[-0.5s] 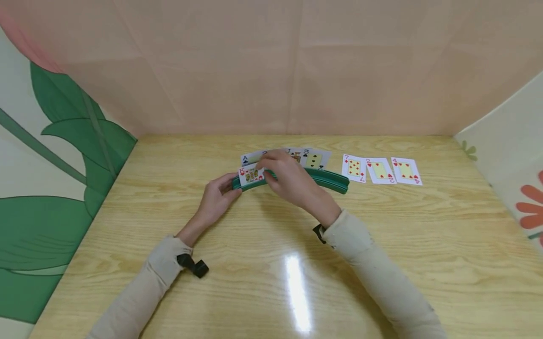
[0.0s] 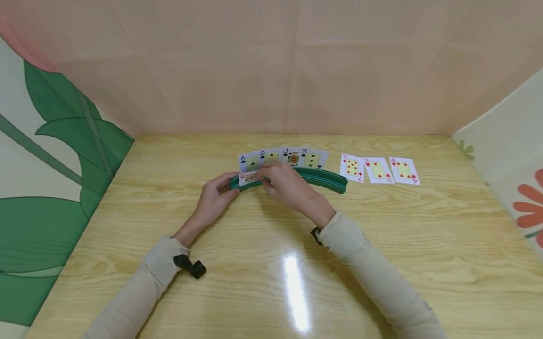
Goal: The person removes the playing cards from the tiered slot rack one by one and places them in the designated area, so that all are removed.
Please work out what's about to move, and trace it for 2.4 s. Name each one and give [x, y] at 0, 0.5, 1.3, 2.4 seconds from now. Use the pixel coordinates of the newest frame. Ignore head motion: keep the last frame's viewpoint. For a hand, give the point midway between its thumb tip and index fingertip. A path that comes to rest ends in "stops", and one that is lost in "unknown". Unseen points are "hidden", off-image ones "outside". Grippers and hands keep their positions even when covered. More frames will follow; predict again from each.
king of hearts card: [251, 178] [252, 177] [256, 168] [274, 161]
right hand: [268, 180] [271, 180] [272, 173] [291, 161]

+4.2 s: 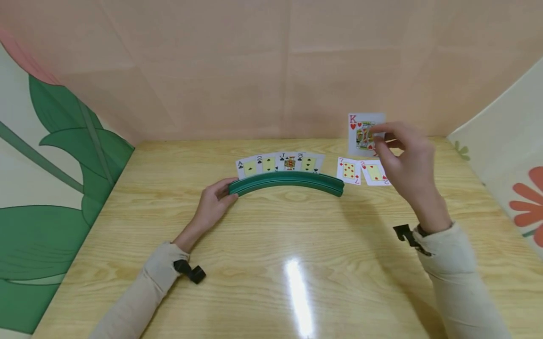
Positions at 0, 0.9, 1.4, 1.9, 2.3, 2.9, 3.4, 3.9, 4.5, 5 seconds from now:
king of hearts card: [366, 135] [412, 131] [421, 139] [424, 150] [428, 156] [426, 167] [426, 173] [426, 173] [424, 179] [424, 179]
right hand: [386, 134] [428, 129] [436, 138] [440, 147] [444, 152] [439, 164] [438, 172] [436, 174] [438, 166] [414, 146]

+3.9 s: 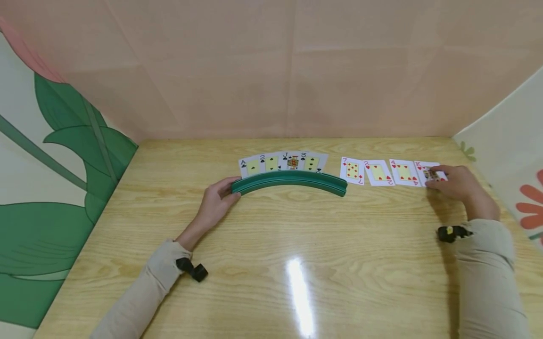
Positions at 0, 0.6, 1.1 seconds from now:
right hand: [441, 175] [443, 167] [419, 146]

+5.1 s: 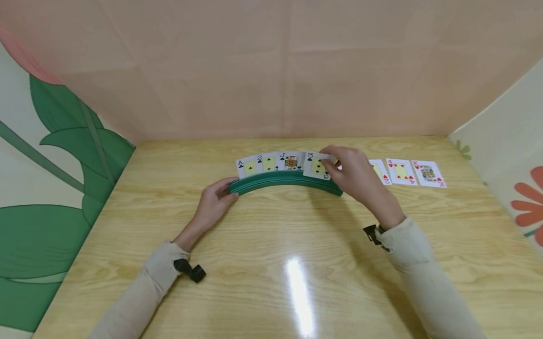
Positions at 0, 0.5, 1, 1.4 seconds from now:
ten of spades card: [318, 167] [327, 167] [335, 169] [348, 173]
right hand: [330, 159] [342, 159] [349, 166] [363, 168]

